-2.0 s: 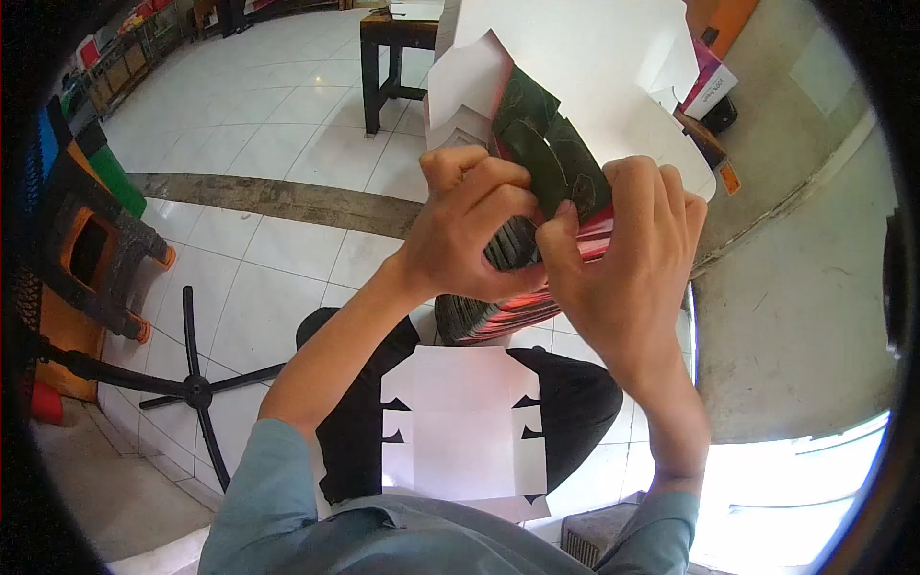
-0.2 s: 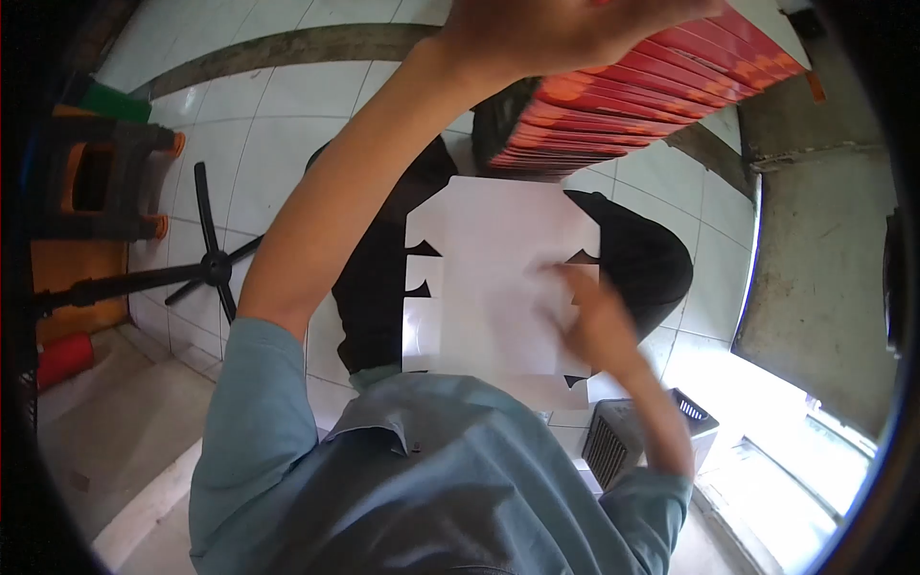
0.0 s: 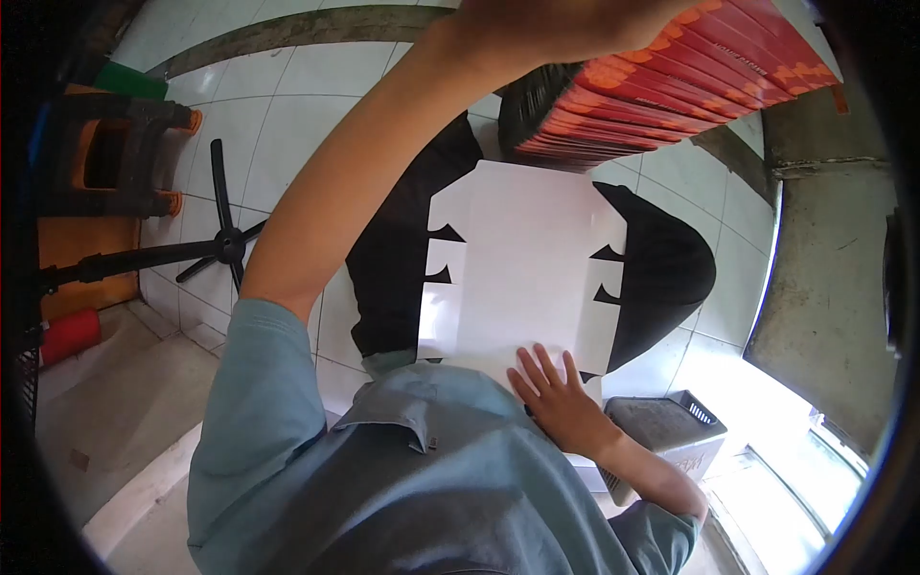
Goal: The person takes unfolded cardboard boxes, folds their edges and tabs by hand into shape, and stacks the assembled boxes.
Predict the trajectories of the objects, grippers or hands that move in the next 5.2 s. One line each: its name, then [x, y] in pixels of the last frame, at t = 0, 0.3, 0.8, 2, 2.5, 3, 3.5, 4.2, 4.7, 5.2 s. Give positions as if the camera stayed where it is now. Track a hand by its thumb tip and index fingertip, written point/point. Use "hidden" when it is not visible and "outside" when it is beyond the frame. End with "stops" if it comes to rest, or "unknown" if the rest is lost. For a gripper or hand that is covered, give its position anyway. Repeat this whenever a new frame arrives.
red and green cardboard box: [520, 273] [519, 275] [525, 309] [748, 336] [764, 318] [719, 350] [722, 338] [732, 298] [772, 373] [799, 380]
right hand: [534, 405]/[521, 373] [549, 381]/[548, 375] [624, 370]/[643, 363] [591, 401]/[657, 400] [686, 387]/[713, 378] [770, 497]/[805, 425] [663, 422]/[729, 407] [714, 443]/[752, 397] [775, 440]/[791, 395] [777, 433]/[778, 393]

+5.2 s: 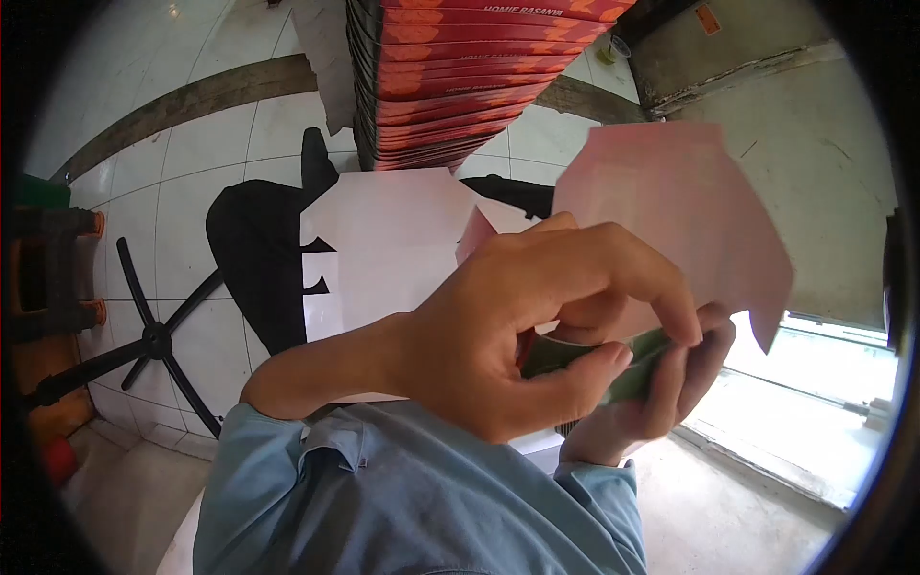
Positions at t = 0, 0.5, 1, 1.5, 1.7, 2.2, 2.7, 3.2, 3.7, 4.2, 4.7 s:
red and green cardboard box: [654, 287] [706, 315] [779, 122] outside outside outside outside outside outside outside hidden
red and green cardboard box: [388, 266] [388, 266] [388, 266] [388, 266] [388, 266] [388, 266] [388, 266] [389, 286] [381, 283] [478, 298] [520, 310]
left hand: [603, 351]/[663, 320] [619, 397]/[643, 205] unknown
right hand: [682, 351]/[679, 310] [670, 380]/[680, 329] [793, 275]/[812, 251] outside outside outside unknown

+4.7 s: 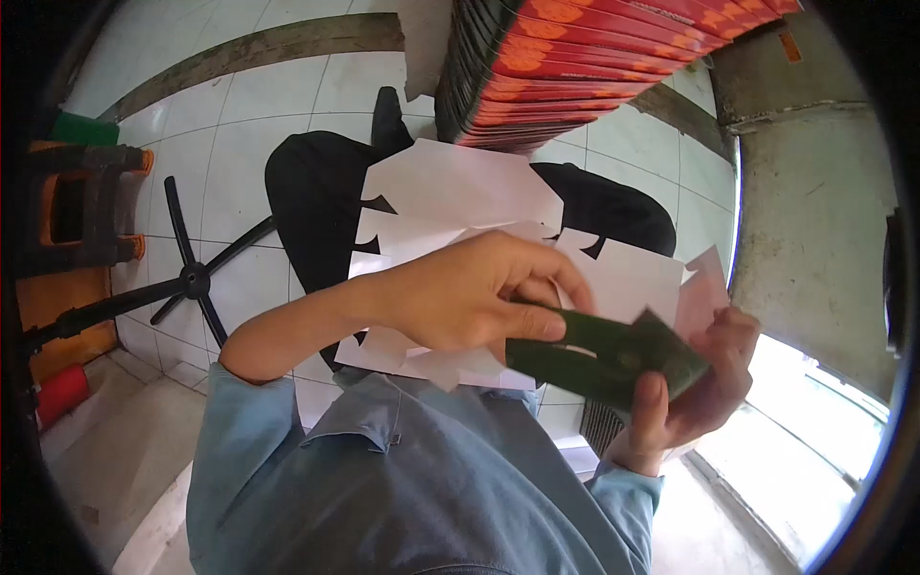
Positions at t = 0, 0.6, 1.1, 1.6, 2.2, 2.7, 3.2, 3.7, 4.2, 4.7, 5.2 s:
red and green cardboard box: [604, 316] [648, 270] [647, 250] [667, 251] [653, 276] [641, 247] [633, 256] [692, 315] [710, 305] [695, 295] [755, 326]
left hand: [556, 334]/[578, 304] [664, 242]/[665, 208] [690, 300]/[695, 276] [695, 312]/[707, 301] [578, 387]/[594, 348] [684, 286]/[696, 310] [680, 319]/[697, 323] [672, 352]/[683, 342] [661, 307]/[684, 238] [666, 333]/[729, 221] [676, 433]/[727, 235]
right hand: [639, 383]/[699, 350] [548, 399]/[615, 370] [661, 337]/[693, 318] [669, 340]/[695, 327] [720, 356]/[805, 338] [623, 394]/[716, 350] [694, 372]/[713, 317] [763, 323]/[777, 269] [760, 353]/[774, 310] [719, 346]/[715, 295] [776, 385]/[783, 337]

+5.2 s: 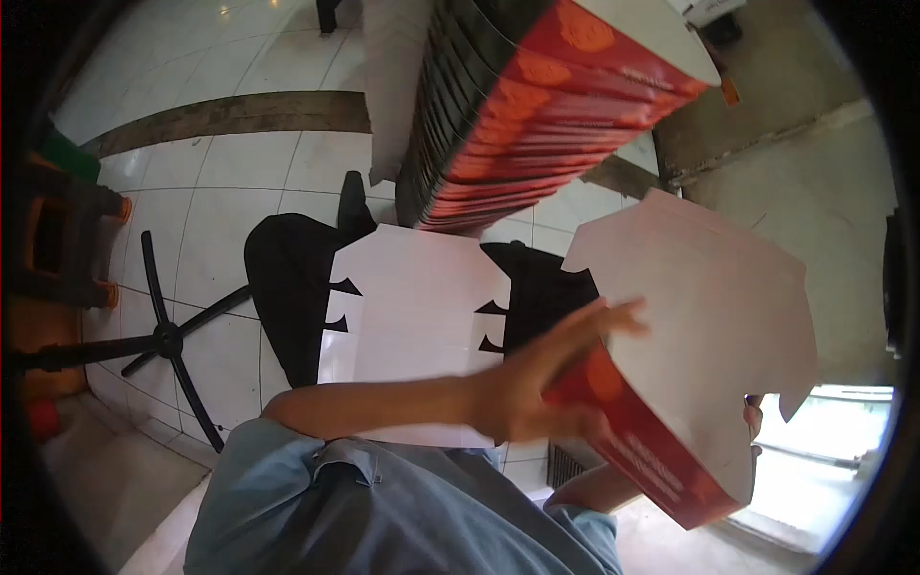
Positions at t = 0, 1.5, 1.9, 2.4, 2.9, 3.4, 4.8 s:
red and green cardboard box: [676, 367] outside outside outside outside outside hidden
red and green cardboard box: [414, 328] [414, 328] [414, 328] [414, 328] [414, 328] [414, 328] [434, 345]
left hand: [596, 455]/[630, 303] [553, 73]/outside [510, 37]/outside outside outside outside [340, 377]/[383, 314]
right hand: [699, 410]/[703, 370] outside outside outside outside outside [553, 404]/[527, 388]

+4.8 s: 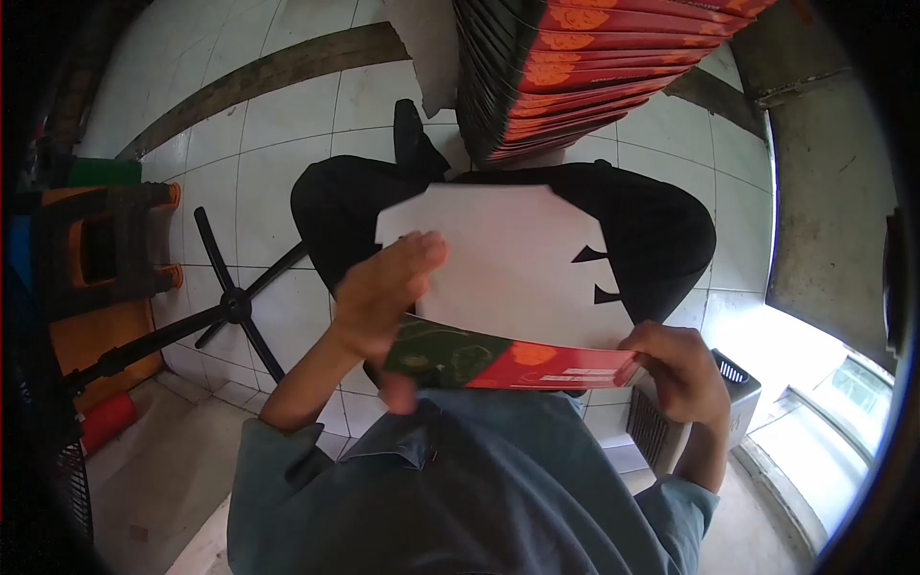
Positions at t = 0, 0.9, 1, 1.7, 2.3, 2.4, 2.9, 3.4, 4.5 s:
red and green cardboard box: [510, 295] [622, 328] [605, 331] [661, 294] [690, 290] [694, 275] [681, 303] [617, 299] [711, 321]
left hand: [384, 363]/[440, 271] [599, 341]/[626, 297] [609, 332]/[631, 281] [665, 278]/[664, 229] [717, 346]/[732, 312] [725, 353]/[738, 333] [650, 429]/[664, 421] [612, 237]/[634, 243] [661, 436]/[699, 393]
right hand: [648, 374]/[620, 357] [693, 376]/[719, 349] [661, 360]/[676, 318] [585, 429]/[635, 410] [683, 396]/[716, 373] [694, 393]/[730, 365] [807, 468]/[854, 345] [651, 401]/[729, 362] [780, 381]/[777, 316]

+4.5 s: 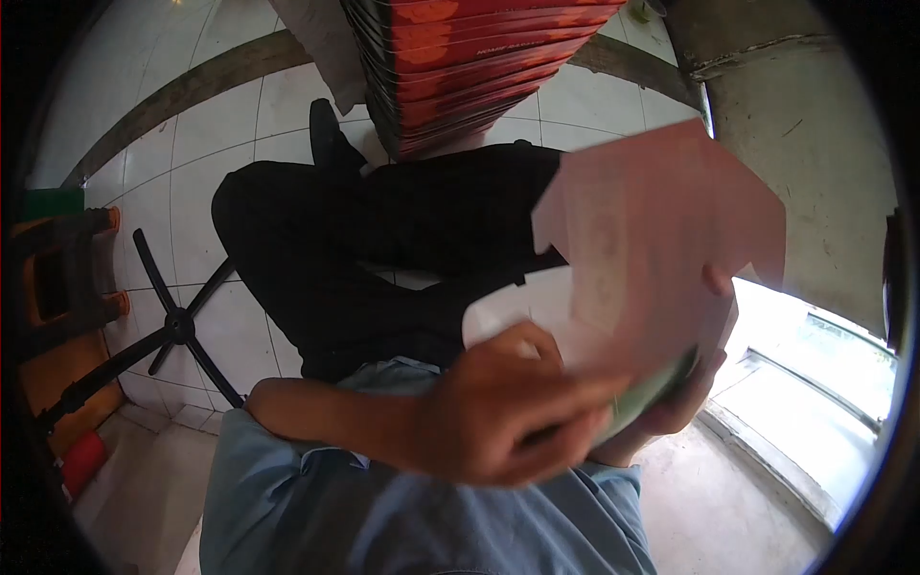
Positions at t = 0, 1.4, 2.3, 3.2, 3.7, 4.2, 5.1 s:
tall stack of nested boxes: [467, 69] [467, 69] [467, 69] [467, 69] outside outside [584, 10]

